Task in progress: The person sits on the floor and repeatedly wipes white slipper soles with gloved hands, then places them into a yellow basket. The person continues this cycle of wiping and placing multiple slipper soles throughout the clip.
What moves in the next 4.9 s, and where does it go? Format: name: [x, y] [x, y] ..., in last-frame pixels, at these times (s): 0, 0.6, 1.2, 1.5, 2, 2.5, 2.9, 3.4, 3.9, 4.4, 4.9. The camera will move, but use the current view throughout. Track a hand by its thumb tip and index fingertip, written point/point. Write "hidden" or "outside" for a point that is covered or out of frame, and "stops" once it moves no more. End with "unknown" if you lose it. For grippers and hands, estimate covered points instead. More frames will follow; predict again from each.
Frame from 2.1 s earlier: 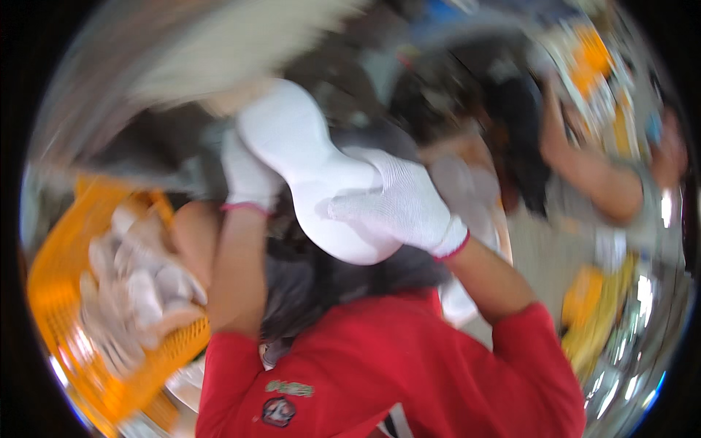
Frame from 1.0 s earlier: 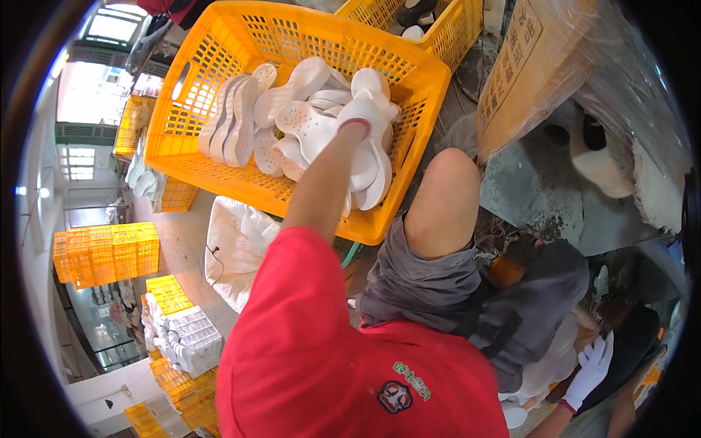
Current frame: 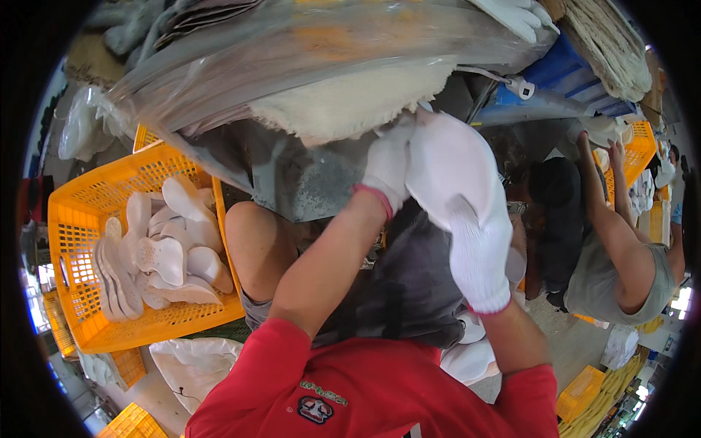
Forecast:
white slipper sole: [451, 170] [368, 162] [436, 178] [438, 141] [387, 131] [382, 190] [416, 170] [352, 160] [348, 154] [348, 182] [346, 172]
left hand: [414, 117]/[423, 120] [346, 164]/[318, 152] [408, 134]/[411, 144] [409, 120]/[401, 124] [372, 148]/[357, 136] [388, 169]/[384, 174] [397, 139]/[407, 147] [337, 123]/[352, 120] [357, 154]/[346, 142] [313, 99]/[349, 106] [336, 119]/[347, 113]
right hand: [458, 200]/[472, 167] [412, 126]/[410, 131] [424, 207]/[466, 155] [431, 166]/[488, 124] [407, 126]/[433, 105] [403, 119]/[412, 108] [428, 213]/[410, 180] [351, 176]/[337, 152] [344, 170]/[343, 153] [312, 177]/[313, 162] [335, 206]/[352, 171]

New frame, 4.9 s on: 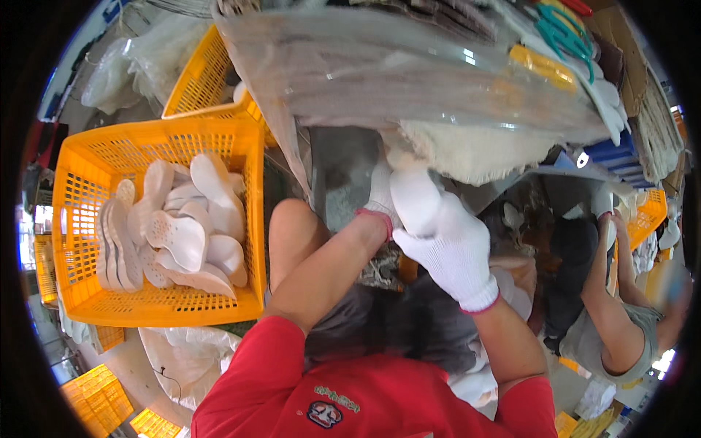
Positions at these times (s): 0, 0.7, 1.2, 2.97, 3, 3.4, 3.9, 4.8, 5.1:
white slipper sole: [414, 195] [419, 224] [415, 235] hidden hidden hidden hidden hidden hidden
white slipper sole: [177, 237] [177, 237] [177, 237] [177, 237] [177, 237] [188, 234] [456, 243] [423, 183] [451, 224]
left hand: [412, 140]/[419, 135] [408, 169]/[426, 168] [414, 167]/[422, 170] [217, 220]/[212, 215] [191, 218]/[186, 216] [170, 226]/[170, 230] [398, 251]/[396, 238] [405, 184]/[361, 159] [447, 183]/[452, 184]
right hand: [401, 227]/[424, 196] [405, 213]/[413, 185] [396, 247]/[414, 191] [541, 282]/[545, 277] [544, 281]/[548, 276] [487, 272]/[484, 257] [484, 284]/[486, 259] [478, 162]/[477, 159] [461, 212]/[474, 182]

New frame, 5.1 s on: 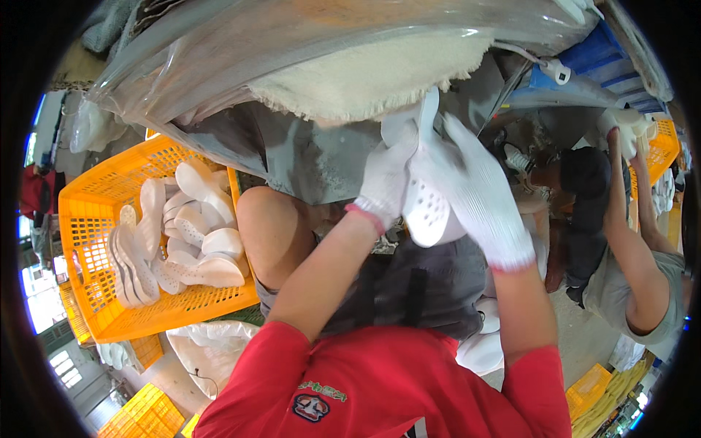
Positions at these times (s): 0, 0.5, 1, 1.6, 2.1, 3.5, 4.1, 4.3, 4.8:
white slipper sole: [427, 175] [415, 108] [446, 156] [378, 145] [412, 202] [392, 196] [396, 187] [412, 202] [413, 201]
left hand: [410, 132]/[422, 132] [381, 104]/[381, 106] [433, 102]/[432, 116] [350, 110]/[376, 107] [366, 116]/[389, 117] [351, 116]/[377, 110] [339, 121]/[363, 110] [357, 125]/[376, 120] [375, 126]/[396, 127]
right hand: [415, 160]/[436, 124] [442, 105]/[467, 86] [434, 190]/[435, 138] [366, 169]/[358, 136] [361, 205]/[369, 143] [359, 168]/[365, 137] [391, 227]/[377, 181] [426, 230]/[436, 191] [437, 255]/[455, 212]

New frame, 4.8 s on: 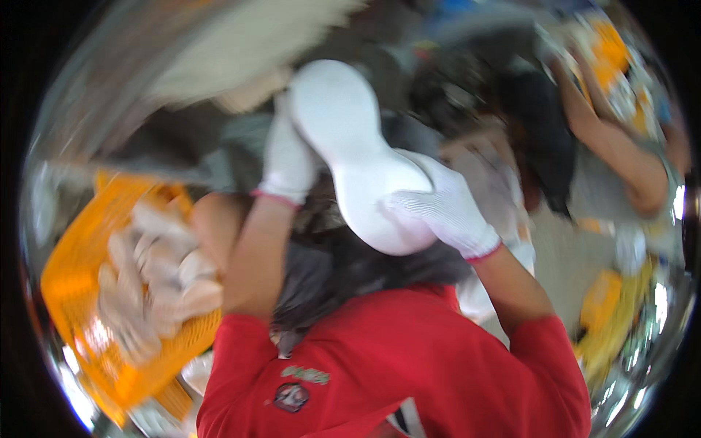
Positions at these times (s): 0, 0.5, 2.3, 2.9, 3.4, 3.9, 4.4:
white slipper sole: hidden hidden [398, 85] [324, 121] [401, 93] [373, 60] [336, 73]
left hand: [299, 99]/[321, 95] [353, 173]/[355, 158] [353, 60]/[353, 55] [328, 123]/[312, 115] [353, 67]/[369, 73] [329, 54]/[340, 53] [312, 80]/[297, 102]
right hand: [398, 202]/[403, 155] [490, 271]/[493, 263] [408, 104]/[415, 64] [335, 62]/[343, 60] [409, 130]/[451, 68] [385, 71]/[430, 32] [355, 57]/[375, 33]

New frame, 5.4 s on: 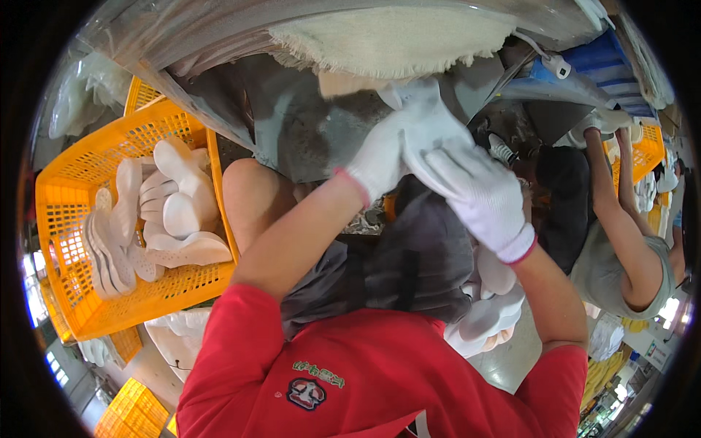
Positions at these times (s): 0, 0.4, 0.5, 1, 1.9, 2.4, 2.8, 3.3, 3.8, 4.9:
white slipper sole: [433, 131] [381, 124] [376, 116] [403, 175] [371, 114] [392, 156] [386, 174] [401, 182] [379, 163] [464, 214]
left hand: [403, 96]/[433, 99] [364, 85]/[384, 84] [358, 85]/[380, 83] [372, 101]/[380, 99] [330, 64]/[371, 72] [334, 92]/[365, 83] [353, 94]/[382, 99] [343, 98]/[364, 101] [348, 84]/[368, 81] [417, 151]/[466, 179]
right hand: [446, 188]/[430, 153] [378, 131]/[364, 102] [375, 132]/[364, 101] [357, 135]/[368, 118] [348, 151]/[372, 113] [342, 141]/[353, 108] [346, 181]/[359, 125] [395, 219]/[407, 176] [393, 158]/[397, 128] [472, 248]/[472, 209]

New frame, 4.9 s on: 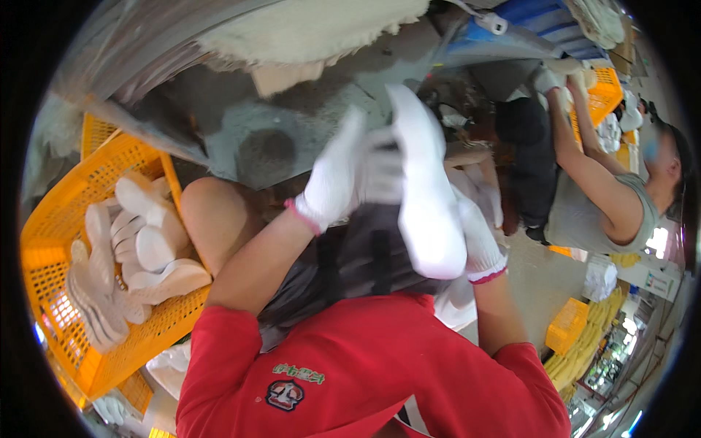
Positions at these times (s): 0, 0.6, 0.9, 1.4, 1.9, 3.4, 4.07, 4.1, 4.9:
white slipper sole: [425, 184] [302, 130] [431, 159] hidden hidden hidden hidden hidden hidden
white slipper sole: [170, 284] [170, 284] [170, 284] [170, 284] [123, 272] [362, 126] [378, 69] [372, 71] [355, 115]
left hand: [364, 131]/[418, 149] [264, 101]/[259, 89] [304, 110]/[334, 127] [182, 193]/[175, 192] [150, 248]/[148, 244] [325, 103]/[336, 94] [352, 84]/[344, 72] [348, 83]/[341, 74] [315, 89]/[347, 88]
right hand: [440, 215]/[433, 178] [320, 151]/[329, 111] [446, 210]/[459, 172] [469, 215]/[471, 210] [415, 199]/[403, 167] [354, 99]/[373, 72] [388, 79]/[421, 52] [386, 77]/[416, 54] [387, 169]/[372, 150]

